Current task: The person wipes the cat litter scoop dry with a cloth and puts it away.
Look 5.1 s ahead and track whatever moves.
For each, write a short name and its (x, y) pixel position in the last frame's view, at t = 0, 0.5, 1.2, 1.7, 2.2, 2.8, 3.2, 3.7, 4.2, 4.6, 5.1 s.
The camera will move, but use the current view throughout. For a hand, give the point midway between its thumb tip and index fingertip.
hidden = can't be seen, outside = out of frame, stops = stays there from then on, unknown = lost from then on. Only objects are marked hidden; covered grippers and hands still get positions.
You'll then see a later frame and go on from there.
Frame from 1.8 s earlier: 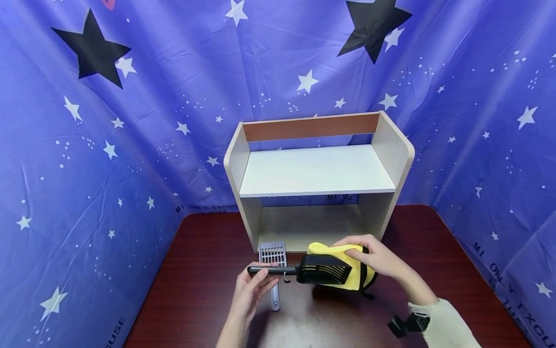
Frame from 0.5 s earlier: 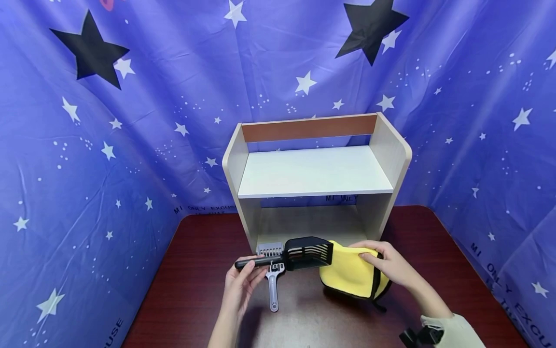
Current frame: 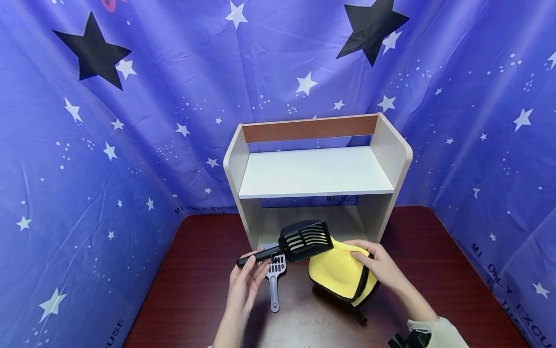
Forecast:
black litter scoop: (294, 245) (303, 244) (306, 245) (308, 244) (309, 243) (306, 240) (301, 238) (299, 235) (301, 236) (295, 235) (293, 237)
yellow cloth with black trim: (343, 271) (343, 262) (346, 256) (346, 252) (344, 251) (336, 260) (328, 268) (323, 277) (318, 285) (327, 279) (336, 266)
left hand: (257, 258) (274, 268) (287, 276) (295, 277) (299, 277) (299, 275) (296, 273) (297, 271) (296, 272) (290, 270) (288, 272)
right hand: (350, 250) (356, 241) (358, 236) (354, 235) (351, 236) (342, 246) (335, 254) (326, 262) (318, 266) (331, 261) (344, 249)

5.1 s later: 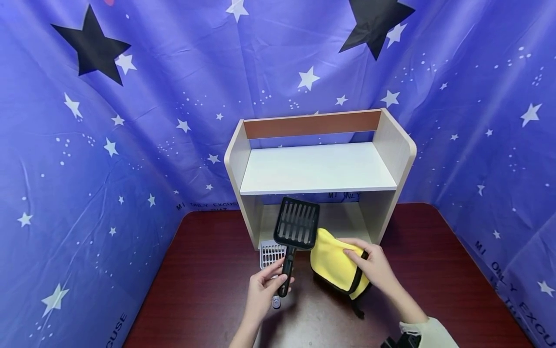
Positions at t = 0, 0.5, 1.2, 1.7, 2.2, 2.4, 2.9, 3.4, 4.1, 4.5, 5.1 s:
black litter scoop: (295, 234) (300, 240) (303, 241) (303, 237) (301, 231) (306, 232) (300, 226) (292, 212) (282, 193) (276, 183) (268, 172)
yellow cloth with black trim: (338, 264) (344, 250) (340, 252) (332, 261) (326, 270) (325, 277) (323, 275) (326, 277) (331, 279) (333, 281) (335, 283)
left hand: (290, 269) (294, 274) (297, 275) (298, 271) (299, 266) (301, 267) (297, 262) (289, 249) (280, 228) (275, 215) (267, 198)
right hand: (346, 246) (353, 232) (345, 234) (339, 245) (331, 255) (326, 257) (328, 259) (331, 263) (336, 265) (339, 266) (340, 268)

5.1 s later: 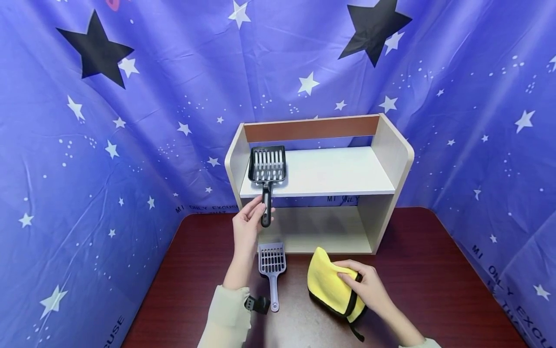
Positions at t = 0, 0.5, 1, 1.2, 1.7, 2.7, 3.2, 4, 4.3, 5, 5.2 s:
lavender litter scoop: (273, 268) (273, 268) (273, 268) (273, 268) (273, 268) (273, 268) (273, 268) (272, 267) (273, 267) (289, 256) (295, 256)
yellow cloth with black trim: (334, 285) (335, 286) (335, 286) (336, 286) (337, 285) (338, 285) (338, 286) (340, 286) (340, 289) (329, 282) (325, 275)
left hand: (267, 200) (262, 191) (260, 186) (258, 190) (254, 208) (260, 267) (270, 283) (272, 285) (273, 285) (282, 278) (286, 278)
right hand: (339, 271) (340, 271) (341, 272) (342, 271) (344, 271) (344, 271) (344, 272) (344, 271) (342, 272) (329, 272) (329, 266)

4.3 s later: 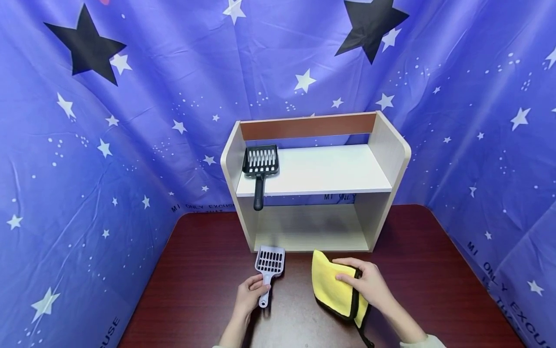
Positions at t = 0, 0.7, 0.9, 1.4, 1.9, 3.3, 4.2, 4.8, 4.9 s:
lavender litter scoop: (269, 269) (286, 258) (292, 258) (299, 264) (302, 266) (304, 270) (300, 260) (304, 263) (305, 263)
yellow cloth with black trim: (337, 287) (326, 281) (323, 274) (322, 272) (325, 273) (334, 265) (322, 264) stops
left hand: (270, 284) (279, 277) (283, 277) (292, 280) (298, 282) (295, 284) (294, 273) (299, 275) (299, 275)
right hand: (339, 270) (327, 271) (326, 265) (326, 254) (325, 252) (341, 245) (328, 246) stops

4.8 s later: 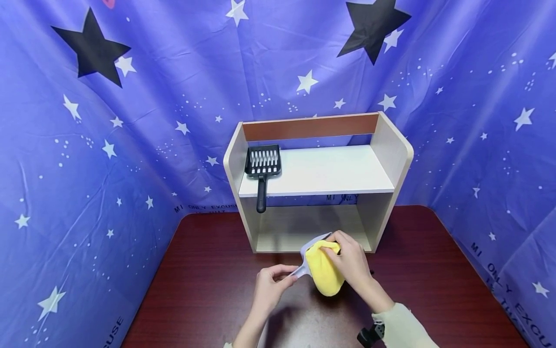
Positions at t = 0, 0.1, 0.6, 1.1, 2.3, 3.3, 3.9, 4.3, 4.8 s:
yellow cloth with black trim: (326, 267) (326, 267) (327, 268) (327, 268) (336, 260) (327, 260) (326, 264) (329, 264) (334, 262)
right hand: (328, 247) (328, 248) (329, 247) (331, 245) (344, 242) (336, 245) (332, 245) (336, 244) (343, 244)

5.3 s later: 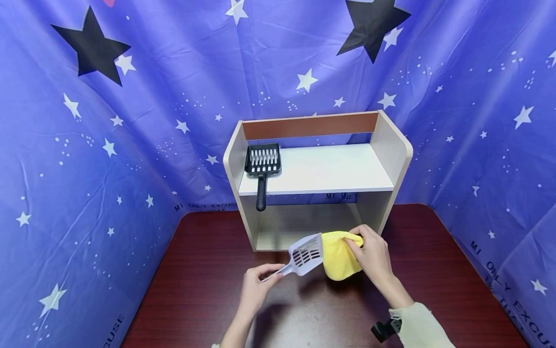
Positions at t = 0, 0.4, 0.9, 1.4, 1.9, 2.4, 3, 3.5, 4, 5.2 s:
lavender litter scoop: (299, 259) (300, 260) (306, 267) (309, 271) (307, 272) (306, 271) (301, 266) (300, 265) (308, 272) (308, 272)
yellow cloth with black trim: (341, 254) (344, 244) (335, 241) (320, 247) (316, 254) (318, 253) (331, 256) (336, 258) (330, 252) (321, 255)
right hand: (353, 239) (357, 235) (347, 234) (331, 245) (325, 255) (331, 255) (338, 250) (343, 249) (338, 245) (331, 254)

